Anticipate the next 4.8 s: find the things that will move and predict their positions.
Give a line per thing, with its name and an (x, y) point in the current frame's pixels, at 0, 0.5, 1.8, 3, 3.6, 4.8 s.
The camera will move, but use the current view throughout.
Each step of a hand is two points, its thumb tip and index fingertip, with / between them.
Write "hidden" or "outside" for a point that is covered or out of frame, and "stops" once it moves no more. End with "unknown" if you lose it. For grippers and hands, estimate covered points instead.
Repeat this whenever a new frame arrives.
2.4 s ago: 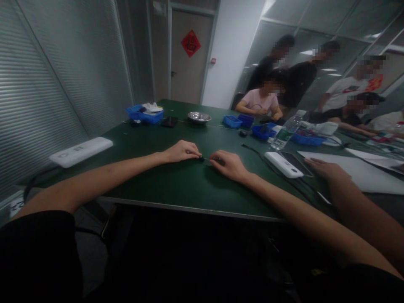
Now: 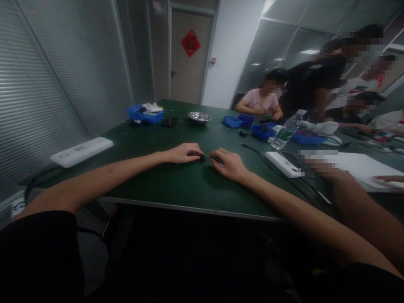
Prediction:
small black plastic part: (202, 158) (202, 158) (201, 159) (165, 134) (147, 129) hidden
left hand: (200, 159)/(204, 158) (199, 160)/(203, 159) (199, 161)/(202, 159) (164, 135)/(164, 133) (145, 131)/(146, 129) (149, 131)/(148, 128)

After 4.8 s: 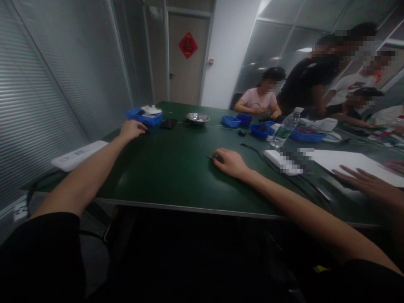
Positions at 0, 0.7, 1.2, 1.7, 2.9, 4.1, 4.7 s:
small black plastic part: (147, 132) (169, 138) (199, 160) (199, 160) (200, 161) stops
left hand: (148, 133)/(147, 130) (168, 139)/(170, 132) (196, 161)/(204, 147) (196, 161)/(202, 153) (198, 162)/(201, 157) (199, 163)/(205, 154) (199, 163)/(202, 159)
right hand: (215, 161)/(213, 157) (215, 161)/(213, 158) (213, 165)/(210, 161) (213, 166)/(208, 161) stops

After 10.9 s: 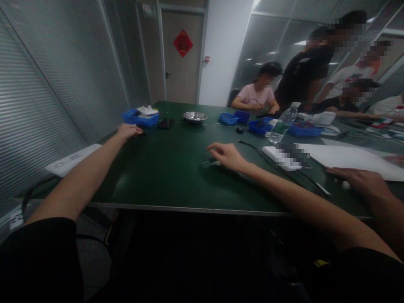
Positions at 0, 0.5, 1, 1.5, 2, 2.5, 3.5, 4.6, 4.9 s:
small black plastic part: (142, 133) (170, 140) (198, 162) stops
left hand: (146, 133)/(143, 132) (169, 142)/(170, 139) (197, 163)/(200, 161) stops
right hand: (211, 152)/(208, 152) (209, 158)/(206, 161) (210, 154)/(215, 164) (213, 154)/(218, 162) (212, 153)/(216, 161) (211, 153)/(216, 161) (207, 157)/(211, 162) (203, 162)/(205, 162) (204, 162)/(208, 162)

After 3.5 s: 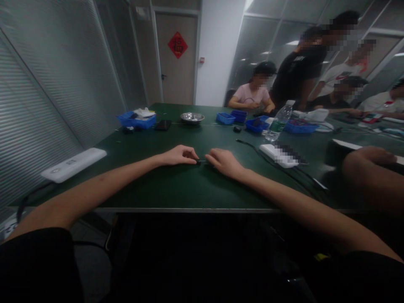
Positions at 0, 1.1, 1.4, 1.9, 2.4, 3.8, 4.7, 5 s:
small black plastic part: (199, 162) (198, 161) (198, 161) (198, 161) (198, 160) (133, 132) hidden hidden
left hand: (196, 164)/(198, 161) (196, 163)/(198, 161) (196, 163)/(198, 161) (196, 163)/(200, 158) (196, 164)/(201, 158) (135, 134)/(134, 135) (132, 135)/(133, 133) (131, 136)/(132, 132)

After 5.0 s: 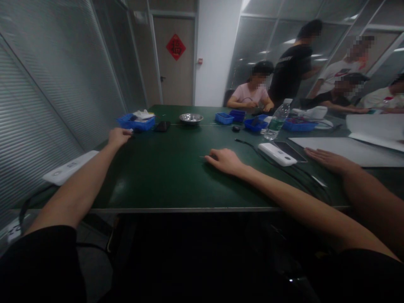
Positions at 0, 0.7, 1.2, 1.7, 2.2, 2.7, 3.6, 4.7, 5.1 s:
small black plastic part: hidden (136, 135) (175, 145) (192, 158) (194, 160) stops
left hand: (131, 138)/(131, 134) (136, 137)/(135, 135) (174, 147)/(175, 145) (189, 159)/(193, 155) (190, 161)/(194, 159) (191, 161)/(195, 159) stops
right hand: (206, 158)/(211, 160) (206, 158)/(211, 160) (206, 158)/(212, 160) (205, 160)/(210, 160) (205, 164)/(209, 162) (203, 165)/(206, 162) stops

